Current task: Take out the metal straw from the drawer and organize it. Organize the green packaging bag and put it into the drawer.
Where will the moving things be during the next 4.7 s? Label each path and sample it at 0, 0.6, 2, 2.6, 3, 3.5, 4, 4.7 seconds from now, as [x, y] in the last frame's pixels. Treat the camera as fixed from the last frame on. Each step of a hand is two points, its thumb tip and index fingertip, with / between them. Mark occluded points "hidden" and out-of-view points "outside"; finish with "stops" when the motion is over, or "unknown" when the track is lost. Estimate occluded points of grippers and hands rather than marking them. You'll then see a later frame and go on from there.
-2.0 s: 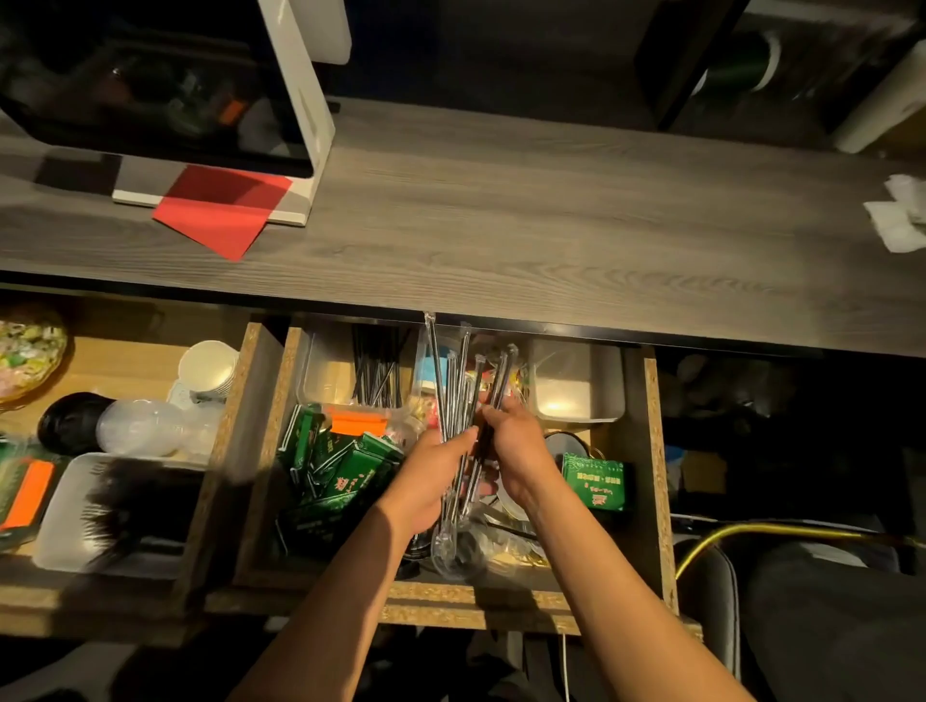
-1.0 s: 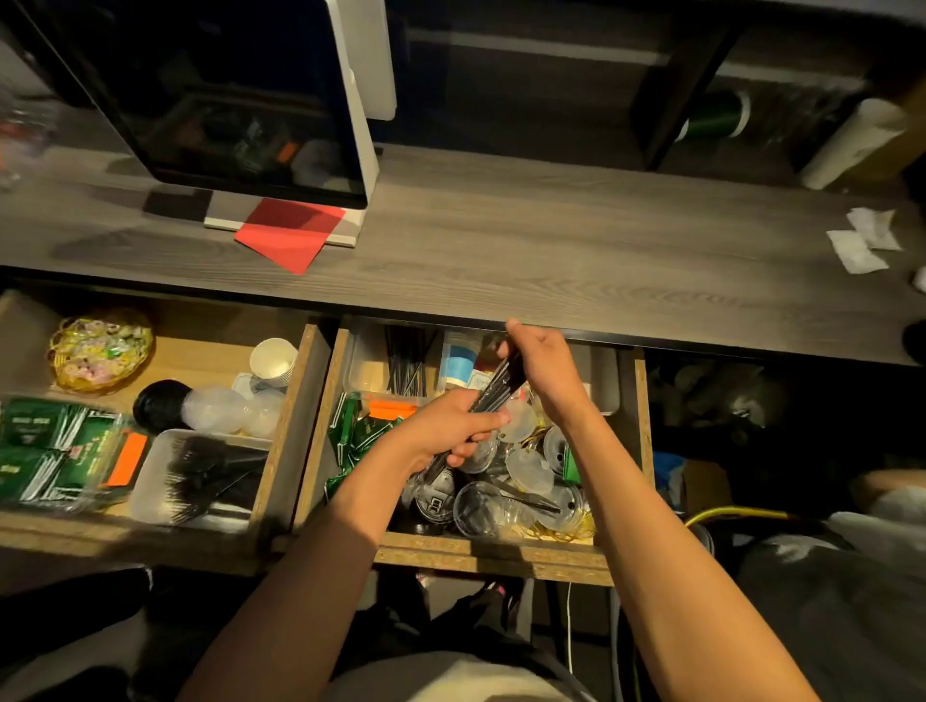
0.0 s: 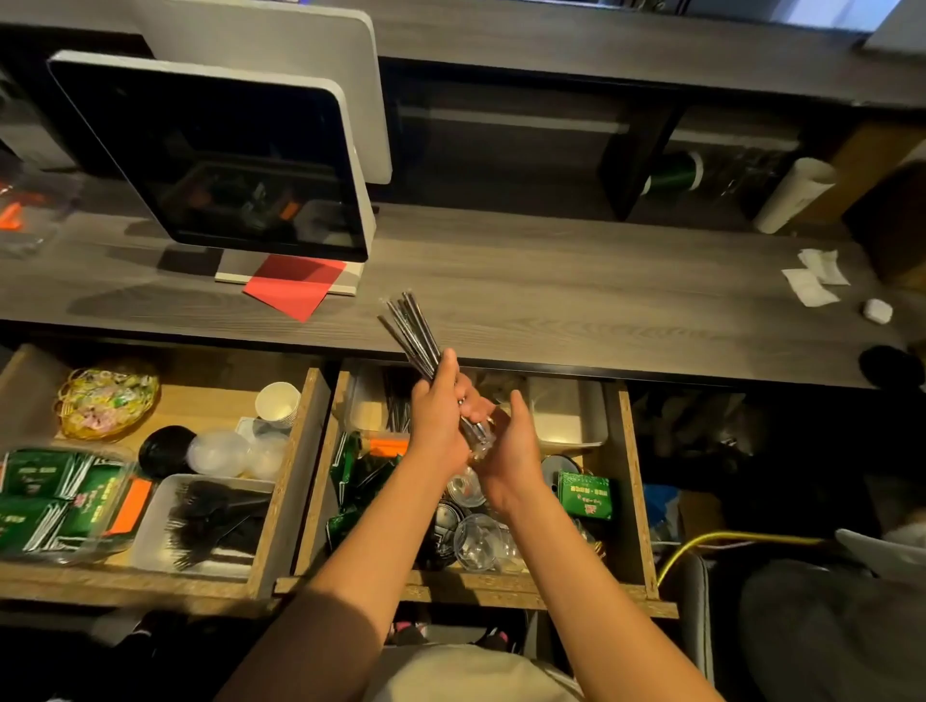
bundle of wrapped dark straws: [438, 373] [453, 427] [402, 401] stops
single wrapped dark straw: hidden hidden hidden hidden hidden [456, 457] [507, 433] [492, 463]
clear plastic lid: hidden hidden [452, 467] [466, 471] [469, 460] [468, 476] stops
left hand: [455, 350]/[459, 373] [448, 443]/[452, 466] [387, 402]/[399, 396] [444, 464]/[449, 472] [447, 439]/[454, 440] [433, 455]/[446, 455] [491, 448]/[497, 450] [493, 497]/[507, 502]
right hand: [511, 393]/[467, 403] [448, 386]/[445, 393] [447, 395]/[438, 391] [476, 476]/[484, 461] [474, 433]/[477, 429] [448, 457]/[452, 461] [532, 415]/[523, 418] [547, 530]/[544, 524]

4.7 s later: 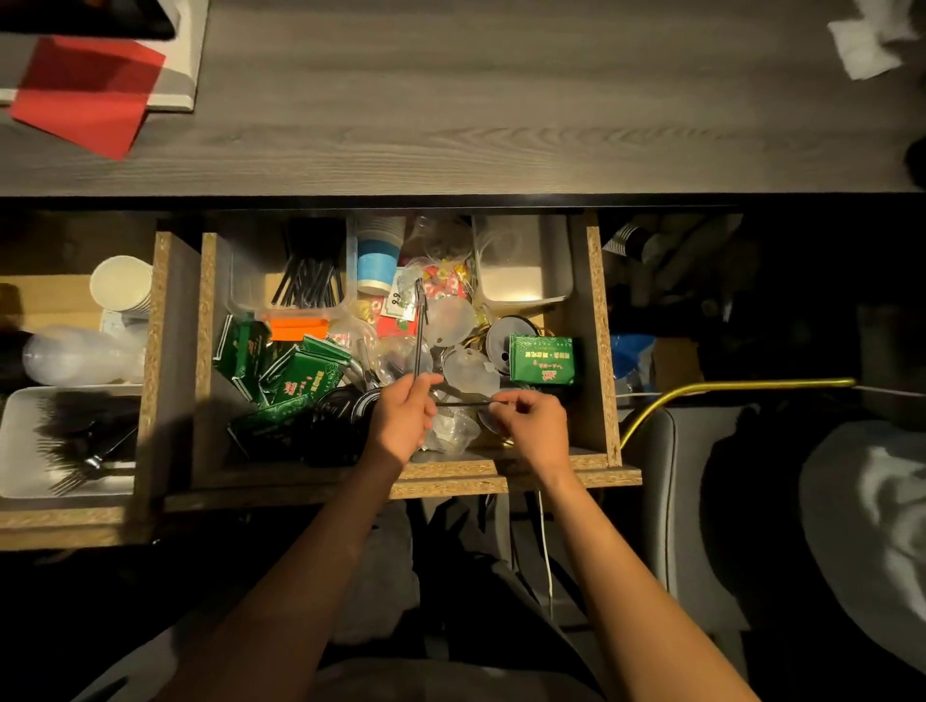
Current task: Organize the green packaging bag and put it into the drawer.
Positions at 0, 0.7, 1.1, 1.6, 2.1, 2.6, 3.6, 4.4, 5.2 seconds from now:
single wrapped dark straw: [420, 336] [411, 300] [319, 323] [353, 290] [269, 266] hidden hidden hidden hidden
single wrapped dark straw: [470, 402] [420, 305] [331, 329] [376, 297] [315, 265] hidden hidden hidden hidden
black cup lid: hidden hidden hidden hidden hidden hidden [359, 412] [434, 378] [445, 336]
left hand: [423, 377]/[443, 380] [415, 336]/[428, 355] [345, 350]/[365, 372] [344, 343]/[355, 356] [281, 296]/[300, 303] [268, 273]/[283, 267] [334, 403]/[330, 400] [341, 374]/[352, 359] [336, 358]/[350, 344]
right hand: [494, 407]/[489, 402] [466, 276]/[449, 280] [417, 356]/[419, 343] [346, 285]/[331, 307] [285, 282]/[291, 290] [306, 252]/[314, 247] [352, 410]/[386, 399] [447, 350]/[426, 355] [432, 339]/[423, 336]

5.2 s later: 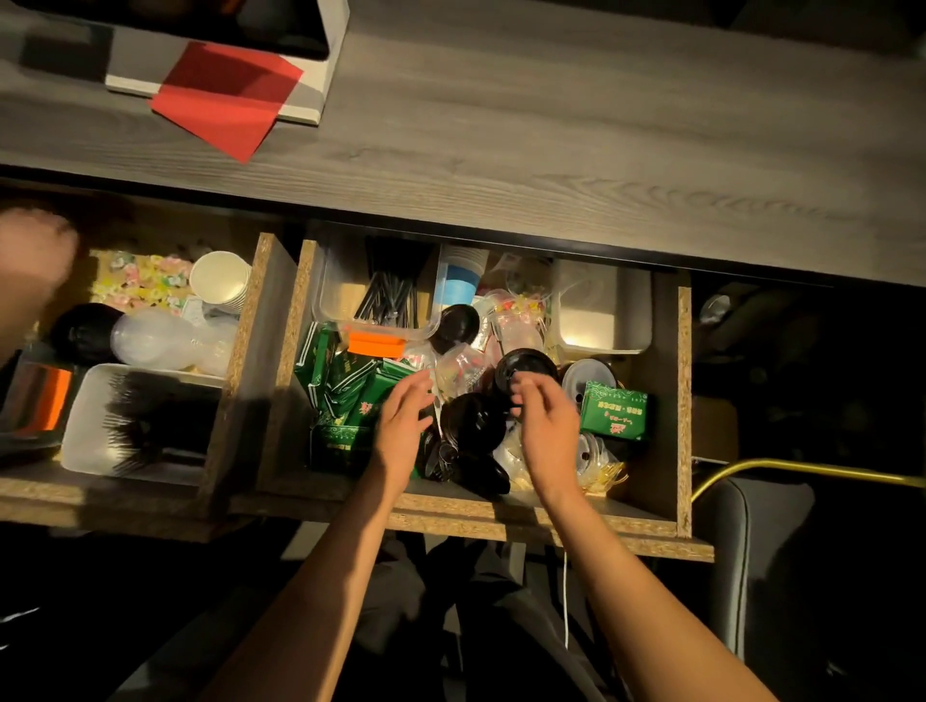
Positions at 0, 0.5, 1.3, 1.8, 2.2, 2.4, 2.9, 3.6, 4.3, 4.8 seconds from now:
stack of green packets: [372, 388] [384, 400] [370, 367] [348, 366] [318, 360] [322, 339] [342, 333] [371, 330] [381, 363] [552, 426]
green packet: hidden hidden hidden hidden [450, 310] [384, 304] hidden hidden hidden hidden
left hand: [421, 384]/[433, 371] [366, 396]/[366, 385] [372, 378]/[364, 346] [338, 368]/[347, 359] [337, 373]/[330, 358] [338, 342]/[333, 321] [338, 293]/[350, 315] [338, 329]/[311, 265] [345, 327]/[348, 315] [544, 427]/[549, 416]
right hand: [524, 381]/[511, 375] [389, 395]/[401, 364] [389, 348]/[387, 326] [377, 359]/[371, 340] [467, 325]/[472, 303] [410, 326]/[394, 291] [379, 288]/[363, 289] [402, 303]/[416, 288] [440, 321]/[435, 298] [572, 372]/[572, 355]

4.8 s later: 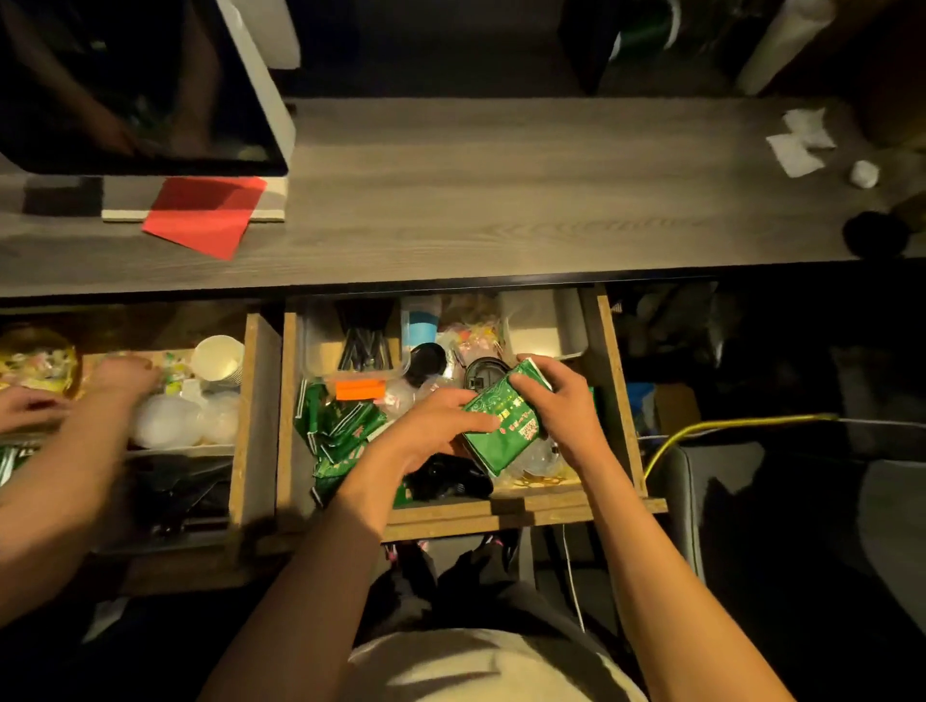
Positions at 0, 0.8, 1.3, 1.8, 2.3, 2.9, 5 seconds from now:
stack of green packets: [506, 420] [501, 391] [493, 381] [440, 404] [352, 433] [280, 442] [354, 441]
green packet: [560, 407] [549, 408] [535, 376] hidden hidden hidden hidden
left hand: [500, 422]/[504, 413] [508, 402]/[496, 386] [494, 388]/[492, 374] [413, 404]/[425, 398] [345, 430]/[350, 420] [272, 425]/[271, 434] [199, 450]/[216, 433]
right hand: [513, 376]/[511, 363] [562, 406]/[562, 385] [546, 357]/[537, 353] [447, 385]/[437, 382] [360, 418]/[359, 406] [338, 410]/[353, 417] [374, 393]/[355, 406]

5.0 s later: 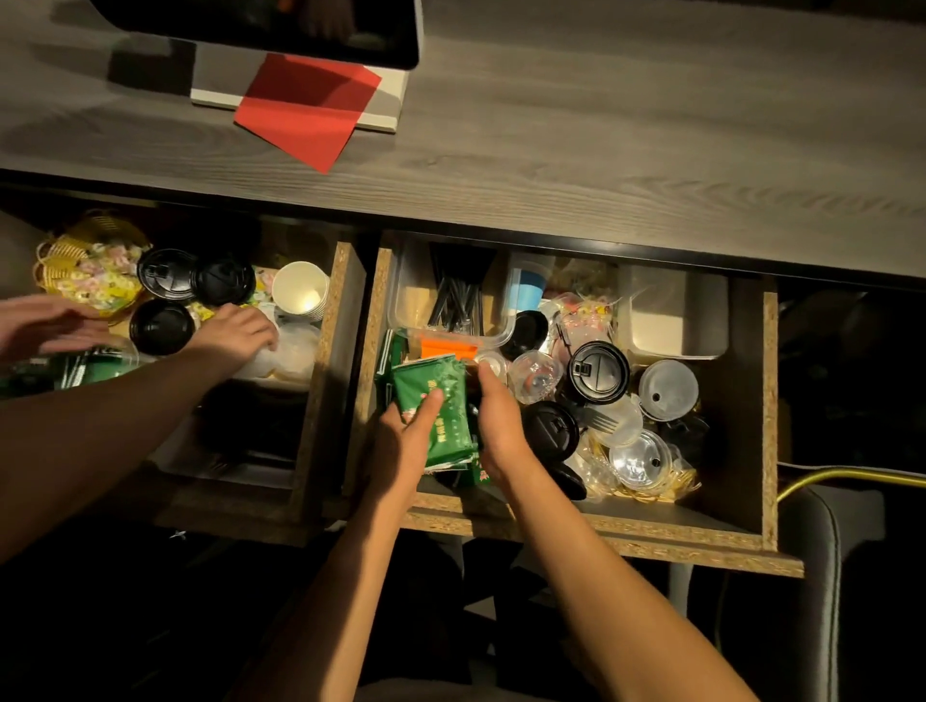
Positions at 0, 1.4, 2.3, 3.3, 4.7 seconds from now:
stack of green packets: [435, 411] [464, 421] [490, 399] [456, 407] [397, 417]
left hand: [268, 384]/[288, 368] [448, 386]/[424, 397] [463, 388]/[454, 354] [459, 409]/[425, 399] [410, 403]/[392, 394]
right hand: [476, 367]/[449, 376] [462, 427]/[457, 390] [519, 396]/[522, 354] [459, 390]/[466, 379] [460, 405]/[452, 371]

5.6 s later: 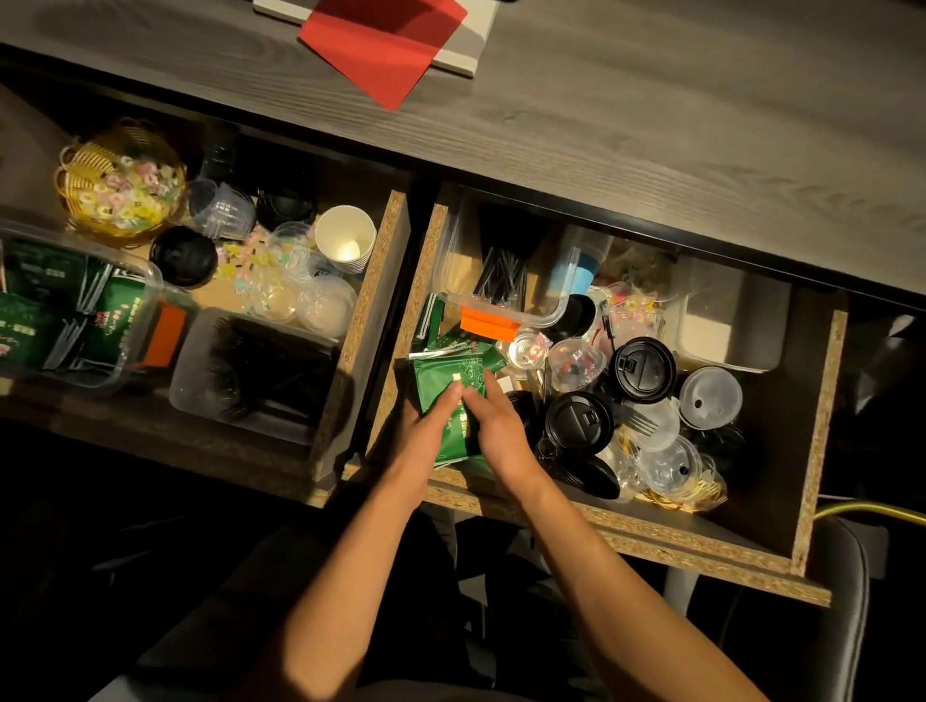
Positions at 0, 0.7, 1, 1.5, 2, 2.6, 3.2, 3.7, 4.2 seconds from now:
stack of green packets: [450, 407] [380, 388] [380, 389] [435, 397] [480, 387] [618, 381] [679, 365] [674, 354] [626, 390]
green packet: hidden [433, 350] [435, 345] [518, 354] [489, 375] hidden hidden hidden hidden
left hand: [472, 381]/[442, 374] [384, 368]/[377, 358] [383, 364]/[372, 358] [465, 385]/[428, 377] [537, 379]/[517, 369] [595, 369]/[577, 277] [680, 294]/[677, 298] [704, 322]/[607, 273] [654, 352]/[579, 346]
right hand: [467, 387]/[475, 362] [415, 309]/[428, 321] [425, 341]/[434, 330] [527, 370]/[536, 324] [502, 391]/[510, 355] [648, 389]/[648, 311] [751, 300]/[717, 284] [692, 304]/[656, 308] [674, 317]/[614, 318]

